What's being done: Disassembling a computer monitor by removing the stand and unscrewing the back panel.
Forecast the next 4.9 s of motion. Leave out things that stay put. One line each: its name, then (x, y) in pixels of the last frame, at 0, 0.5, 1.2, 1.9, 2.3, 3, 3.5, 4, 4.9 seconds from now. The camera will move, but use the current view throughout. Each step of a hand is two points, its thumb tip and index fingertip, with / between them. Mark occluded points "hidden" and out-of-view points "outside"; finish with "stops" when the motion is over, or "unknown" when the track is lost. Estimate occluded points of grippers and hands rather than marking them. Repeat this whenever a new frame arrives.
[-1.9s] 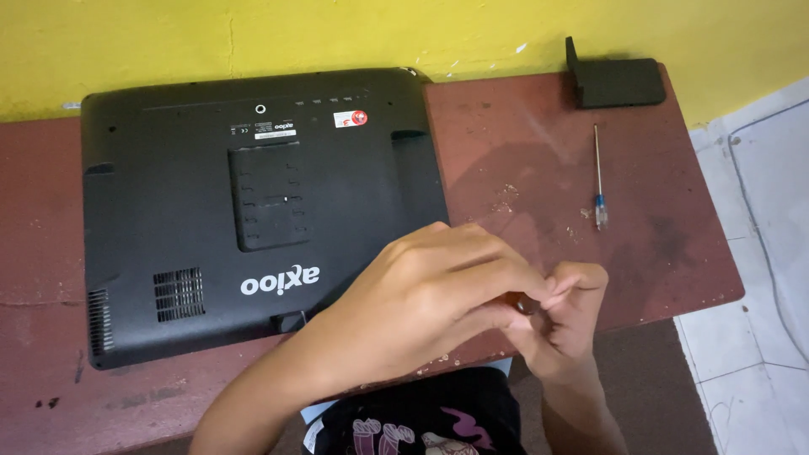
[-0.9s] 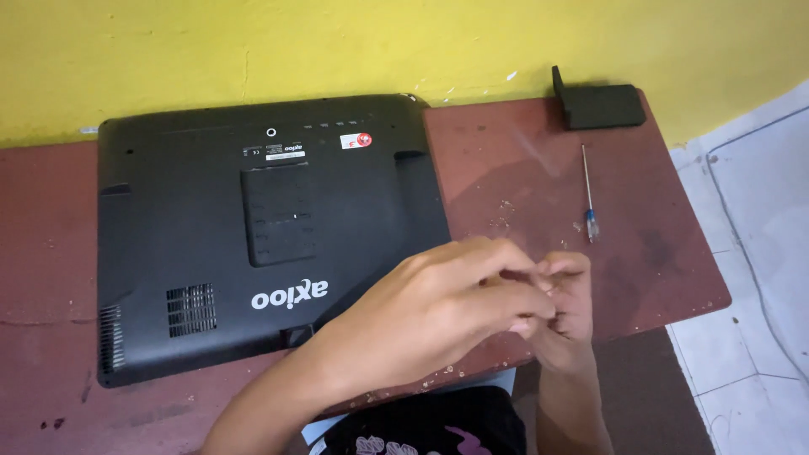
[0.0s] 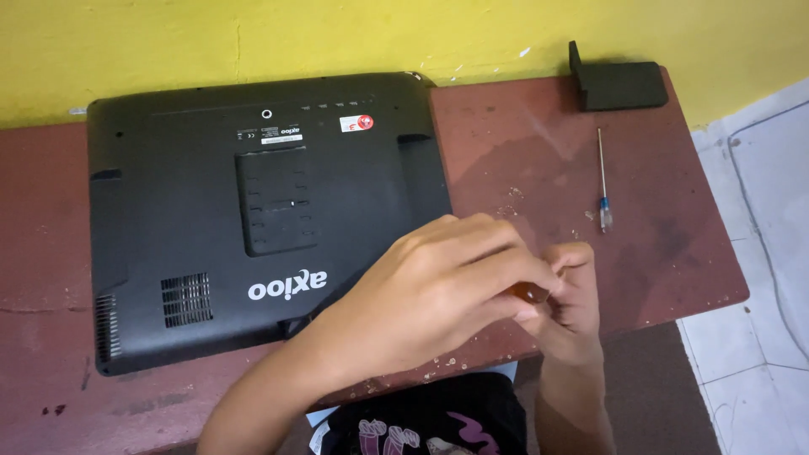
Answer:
orange-handled screwdriver: (527, 293) (527, 303) (525, 307) (539, 314) (516, 294) (517, 302) (517, 308) (547, 318) (526, 311)
left hand: (542, 302)/(552, 289) (549, 334)/(561, 293) (556, 341)/(539, 295) (548, 311)/(571, 306) (554, 306)/(536, 276) (532, 301)/(561, 313) (555, 332)/(539, 303) (550, 322)/(581, 302) (571, 353)/(570, 293)
right hand: (517, 306)/(544, 282) (515, 318)/(556, 272) (526, 312)/(541, 289) (523, 359)/(534, 348) (535, 376)/(542, 368) (505, 310)/(512, 312) (519, 324)/(515, 291) (522, 307)/(519, 318) (512, 315)/(515, 307)

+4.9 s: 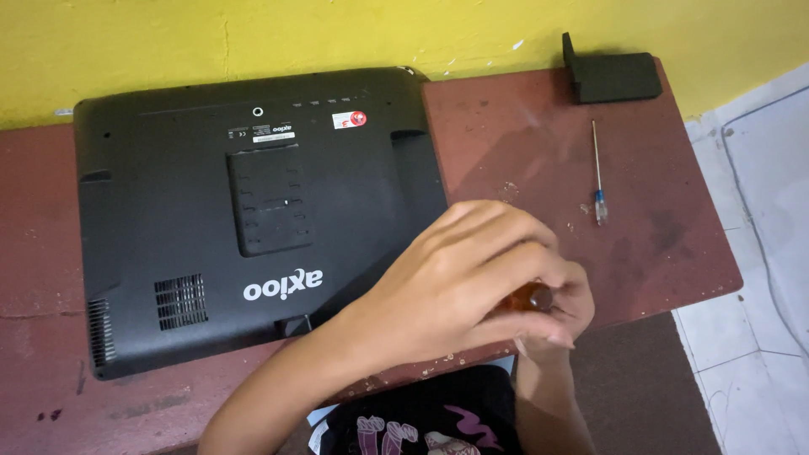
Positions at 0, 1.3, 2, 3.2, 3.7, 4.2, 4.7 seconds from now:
orange-handled screwdriver: (522, 300) (532, 300) (525, 294) (547, 314) (526, 291) (507, 270) (511, 271)
left hand: (566, 339)/(565, 280) (562, 337)/(570, 277) (564, 324)/(545, 272) (583, 336)/(519, 299) (510, 274)/(542, 300) (551, 294)/(504, 260) (521, 265)/(540, 292)
right hand: (508, 304)/(511, 296) (537, 310)/(541, 274) (539, 286)/(529, 277) (528, 300)/(533, 272) (516, 298)/(521, 277) (497, 280)/(519, 264) (517, 281)/(514, 263)

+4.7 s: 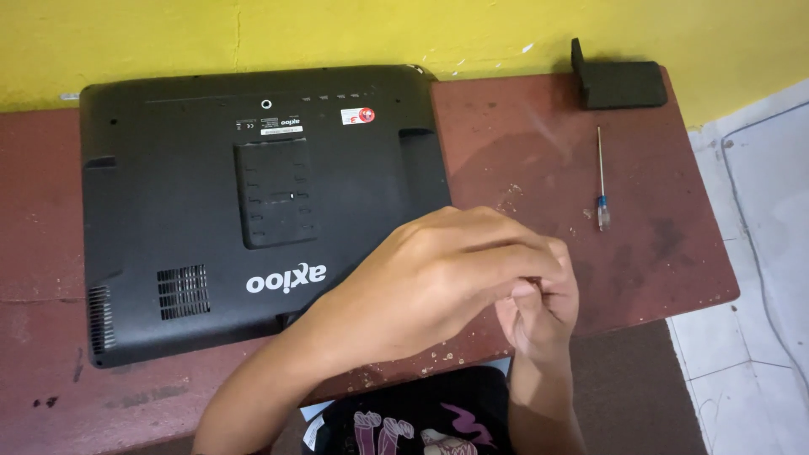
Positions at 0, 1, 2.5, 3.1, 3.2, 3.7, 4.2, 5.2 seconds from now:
orange-handled screwdriver: (517, 271) (525, 272) (542, 281) (529, 288) (528, 289) (523, 282) (523, 275) (526, 257)
left hand: (530, 265)/(549, 292) (548, 290)/(563, 272) (547, 294)/(582, 275) (536, 306)/(584, 269) (534, 305)/(584, 271) (570, 327)/(552, 270) (550, 291)/(557, 270) (550, 284)/(527, 234)
right hand: (521, 282)/(518, 264) (537, 290)/(516, 261) (530, 295)/(544, 263) (525, 303)/(548, 263) (527, 303)/(543, 262) (522, 290)/(551, 272) (511, 293)/(531, 275) (511, 286)/(538, 261)

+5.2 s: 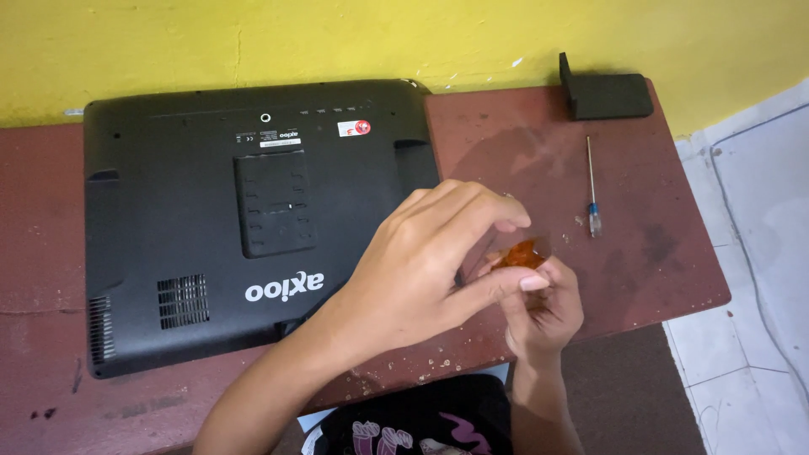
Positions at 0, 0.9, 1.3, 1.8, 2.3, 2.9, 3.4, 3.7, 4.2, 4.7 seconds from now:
orange-handled screwdriver: (518, 258) (529, 255) (592, 258) (658, 253) (660, 254) (723, 198) (631, 164) (622, 175) (626, 176) (629, 175)
tiny dark screw: hidden hidden (475, 274) (498, 254) (509, 247) hidden hidden hidden hidden hidden
left hand: (538, 281)/(517, 234) (531, 272)/(510, 228) (501, 226)/(497, 211) (471, 244)/(500, 217) (511, 261)/(501, 244) (488, 236)/(482, 237) (476, 226)/(477, 230) (502, 199)/(501, 198) (546, 180)/(554, 170) (552, 184)/(555, 180)
right hand: (506, 288)/(531, 263) (510, 283)/(545, 251) (580, 265)/(643, 233) (668, 260)/(717, 241) (672, 262)/(712, 243) (735, 187)/(779, 172) (606, 157)/(619, 156) (582, 182)/(606, 185) (606, 182)/(611, 182) (604, 180)/(612, 178)

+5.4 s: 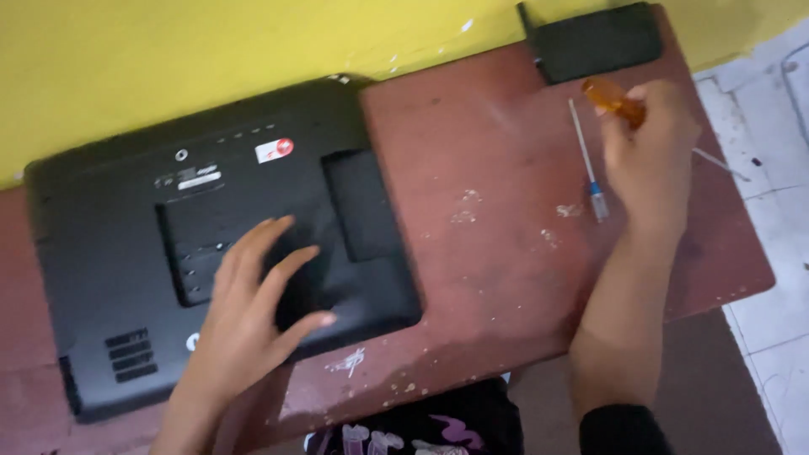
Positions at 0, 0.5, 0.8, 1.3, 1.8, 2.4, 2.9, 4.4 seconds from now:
black Axioo monitor: (217, 250) (217, 250) (217, 250) (207, 263) (203, 285) (206, 275) stops
orange-handled screwdriver: (642, 121) (570, 121) (528, 135) (576, 186) (504, 183) (459, 186) (443, 189) (425, 206)
left hand: (334, 316)/(312, 251) (276, 385)/(208, 297) (341, 381)/(282, 292) (405, 355)/(364, 270) (387, 415)/(357, 328) (332, 231)/(319, 176) (301, 220)/(292, 174) (297, 218)/(288, 175)
right hand: (612, 112)/(624, 111) (535, 122)/(540, 110) (492, 141)/(497, 129) (584, 208)/(597, 159) (509, 191)/(517, 141) (474, 196)/(486, 129) (443, 195)/(438, 169) (421, 219)/(414, 183)

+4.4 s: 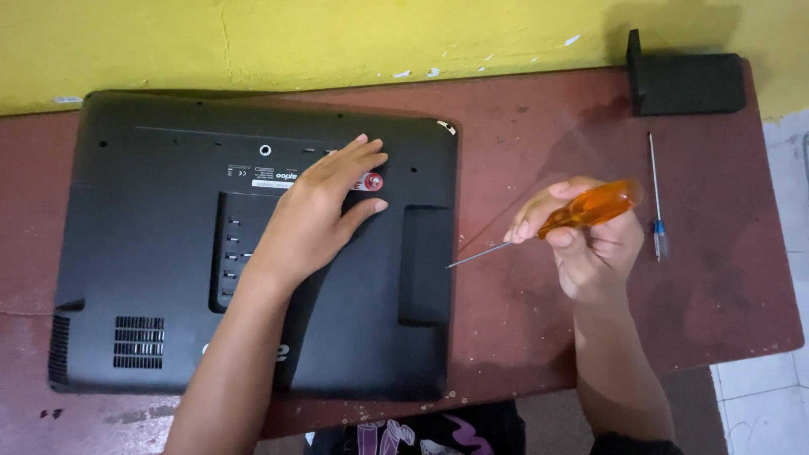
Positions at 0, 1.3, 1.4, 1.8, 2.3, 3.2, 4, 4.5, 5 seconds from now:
orange-handled screwdriver: (564, 221) (519, 254) (512, 253) (452, 263) (498, 274) (511, 259) (495, 280) (507, 266) (521, 257)
right hand: (558, 234)/(553, 194) (491, 268)/(501, 222) (484, 269)/(504, 211) (435, 274)/(437, 241) (479, 291)/(521, 258) (507, 299)/(549, 243) (490, 320)/(514, 298) (534, 286)/(518, 287) (561, 261)/(545, 245)

